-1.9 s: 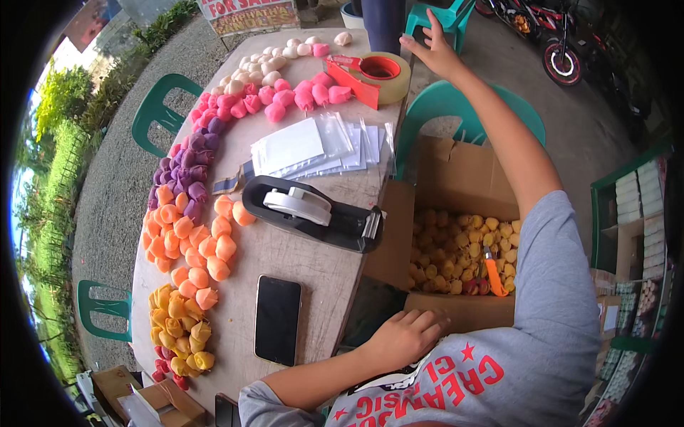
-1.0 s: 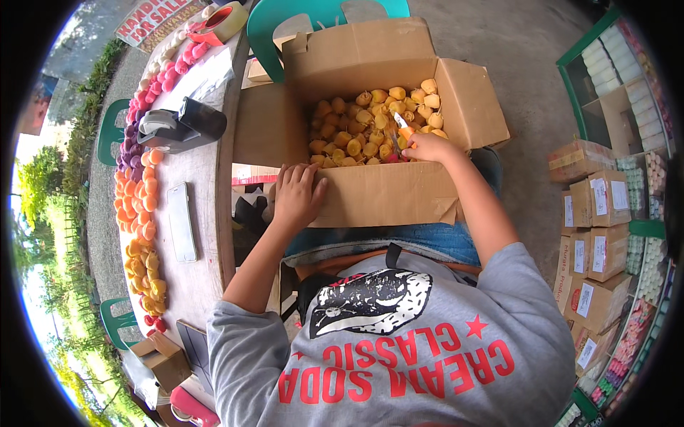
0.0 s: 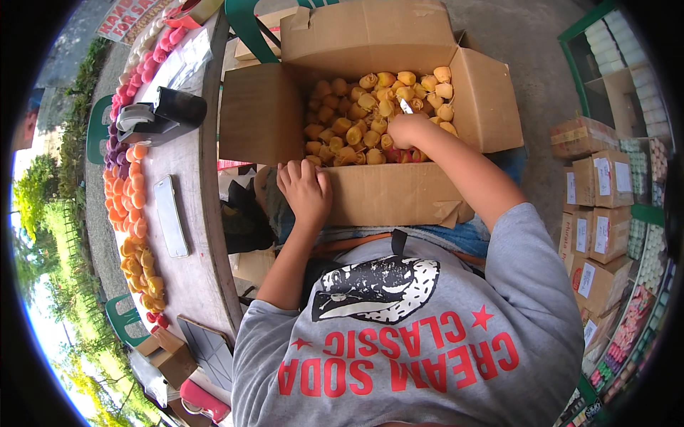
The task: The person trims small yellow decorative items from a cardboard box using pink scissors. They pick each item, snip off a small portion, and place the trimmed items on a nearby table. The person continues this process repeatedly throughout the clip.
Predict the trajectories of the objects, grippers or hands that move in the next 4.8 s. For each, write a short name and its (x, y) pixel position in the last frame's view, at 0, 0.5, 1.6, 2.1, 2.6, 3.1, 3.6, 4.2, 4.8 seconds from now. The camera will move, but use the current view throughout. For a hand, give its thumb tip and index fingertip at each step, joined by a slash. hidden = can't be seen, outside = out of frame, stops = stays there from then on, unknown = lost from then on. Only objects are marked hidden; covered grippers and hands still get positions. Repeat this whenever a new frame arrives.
orange utility knife: (410, 113) (409, 111) (409, 92) (400, 91) (402, 92) (402, 93) (389, 110) (384, 117) (403, 89)
yellow rosebud candle: hidden hidden (366, 108) (336, 85) hidden hidden hidden hidden hidden
left hand: (317, 170)/(311, 167) (320, 169)/(316, 166) (360, 104)/(364, 103) (330, 81)/(342, 81) (302, 95)/(312, 101) (344, 129)/(336, 116) (339, 93)/(355, 99) (344, 100)/(356, 111) (343, 108)/(330, 101)
right hand: (403, 147)/(403, 140) (398, 136)/(399, 133) (399, 90)/(412, 86) (394, 99)/(403, 87) (395, 100)/(403, 87) (394, 100)/(399, 87) (383, 117)/(385, 106) (378, 114)/(381, 111) (396, 93)/(405, 91)

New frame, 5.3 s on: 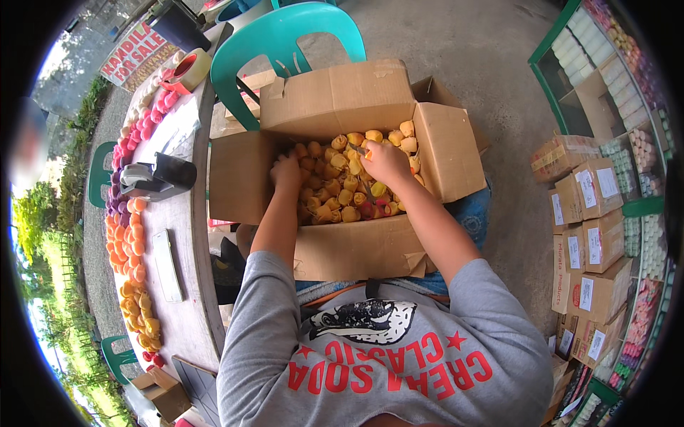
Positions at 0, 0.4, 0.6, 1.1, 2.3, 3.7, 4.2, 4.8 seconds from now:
orange utility knife: (368, 154) (357, 165) (356, 169) (348, 175) (367, 154) (355, 170) (350, 168) (369, 149)
yellow rosebud candle: hidden hidden hidden hidden hidden (331, 168) (327, 169) (296, 153)
left hand: (297, 163)/(290, 154) (307, 151)/(319, 150) (312, 155)/(324, 162) (309, 157)/(321, 167) (327, 214)/(325, 199) (318, 151)/(331, 160) (314, 152)/(329, 163) (285, 156)/(298, 151)
right hand: (364, 158)/(370, 153) (350, 167)/(359, 162) (348, 174)/(356, 166) (346, 170)/(350, 169) (364, 159)/(369, 153) (349, 174)/(356, 167) (351, 161)/(354, 162) (367, 153)/(374, 149)

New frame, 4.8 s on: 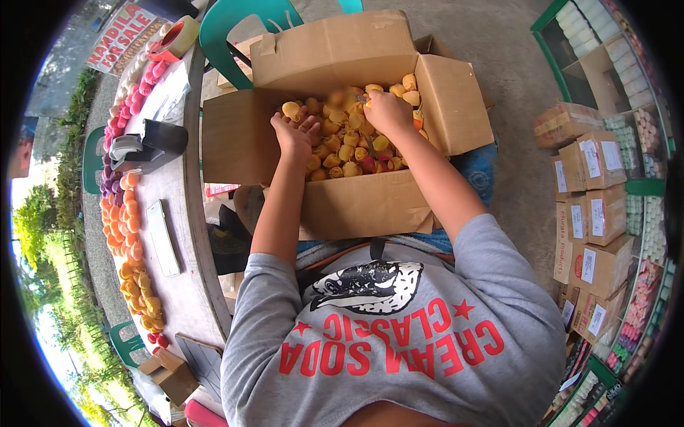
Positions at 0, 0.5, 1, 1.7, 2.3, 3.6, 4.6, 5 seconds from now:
orange utility knife: (369, 102) (370, 102) (369, 104) (352, 122) (362, 105) (372, 103) (367, 111) (360, 118)
yellow rosebud candle: hidden hidden (330, 105) (330, 121) (286, 110) hidden hidden hidden
left hand: (280, 114)/(294, 109) (355, 142)/(346, 132) (319, 101)/(329, 96) (321, 105)/(329, 113) (277, 107)/(288, 106) (303, 112)/(301, 113) (309, 96)/(322, 104) (312, 103)/(324, 111)
right hand: (367, 107)/(374, 103) (369, 110)/(376, 106) (365, 110)/(372, 105) (354, 116)/(358, 118) (363, 106)/(369, 104) (371, 107)/(377, 105) (364, 116)/(370, 111) (354, 121)/(361, 116)

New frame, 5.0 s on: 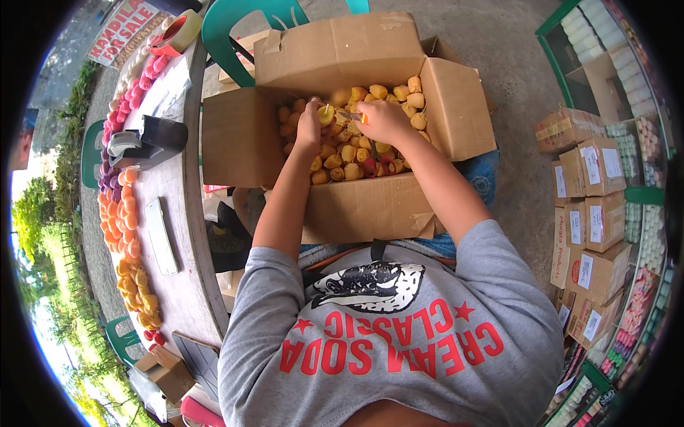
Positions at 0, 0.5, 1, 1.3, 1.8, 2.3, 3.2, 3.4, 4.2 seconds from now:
orange utility knife: (363, 118) (356, 122) (356, 120) (355, 120) (354, 118) (356, 112) (374, 107) (376, 106) (363, 113)
left hand: (315, 102)/(327, 110) (321, 103)/(331, 111) (315, 100)/(329, 109) (319, 100)/(330, 108) (309, 100)/(322, 105) (315, 99)/(327, 102) (286, 102)/(271, 107) (337, 115)/(322, 102) (318, 102)/(328, 105)
right hand: (357, 122)/(364, 117) (360, 119)/(364, 118) (354, 124)/(359, 119) (359, 118)/(361, 118) (355, 117)/(358, 116) (361, 110)/(363, 112) (377, 113)/(382, 110) (375, 112)/(383, 108) (358, 117)/(365, 112)

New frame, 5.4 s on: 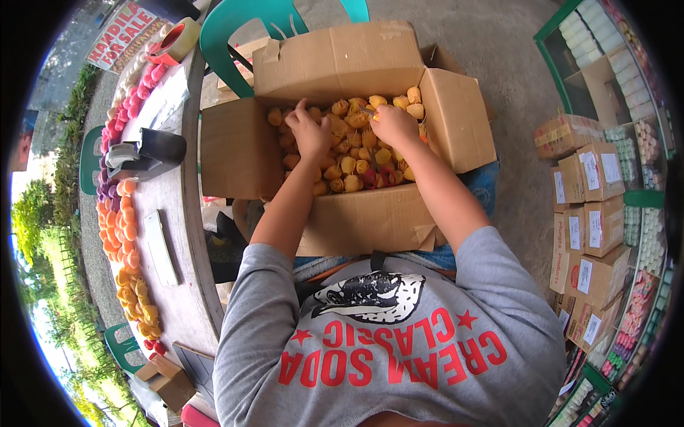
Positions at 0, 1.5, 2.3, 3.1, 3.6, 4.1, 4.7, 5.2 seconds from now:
orange utility knife: (376, 115) (358, 125) (377, 115) (368, 120) (362, 128) (359, 132) (368, 113) (380, 115)
yellow rosebud candle: hidden hidden hidden (332, 126) (336, 124) (337, 128) (316, 117) hidden
left hand: (326, 123)/(302, 105) (322, 114)/(335, 117) (335, 143)/(333, 131) (325, 117)/(335, 125) (329, 110)/(338, 120) (325, 109)/(339, 121) (296, 106)/(316, 112) (327, 120)/(313, 99)
right hand: (372, 121)/(380, 118) (369, 122)/(373, 120) (373, 120)/(381, 117) (364, 127)/(371, 121) (357, 134)/(364, 127) (354, 138)/(360, 133) (365, 117)/(374, 112) (373, 115)/(388, 102)

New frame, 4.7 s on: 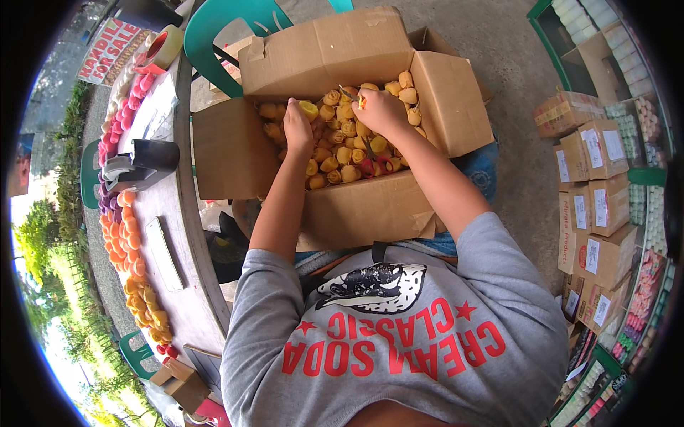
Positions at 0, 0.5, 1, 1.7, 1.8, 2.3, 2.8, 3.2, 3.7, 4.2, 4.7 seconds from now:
orange utility knife: (360, 101) (373, 103) (370, 106) (372, 104) (372, 104) (372, 101) (359, 116) (355, 119) (354, 114) (377, 96) (374, 102)
left hand: (287, 101)/(307, 105) (320, 112)/(304, 93) (336, 125)/(324, 112) (304, 109)/(292, 95) (328, 115)/(327, 98) (324, 109)/(323, 106) (319, 100)/(332, 106) (318, 99)/(328, 98) (315, 99)/(327, 100) (298, 115)/(289, 116) (348, 160)/(344, 146)
right hand: (358, 106)/(367, 101) (366, 103)/(380, 90) (367, 110)/(377, 95) (369, 109)/(379, 95) (369, 109)/(378, 95) (365, 106)/(375, 97) (352, 121)/(360, 114) (348, 124)/(357, 118) (357, 117)/(363, 113) (373, 100)/(381, 99) (371, 106)/(380, 102)

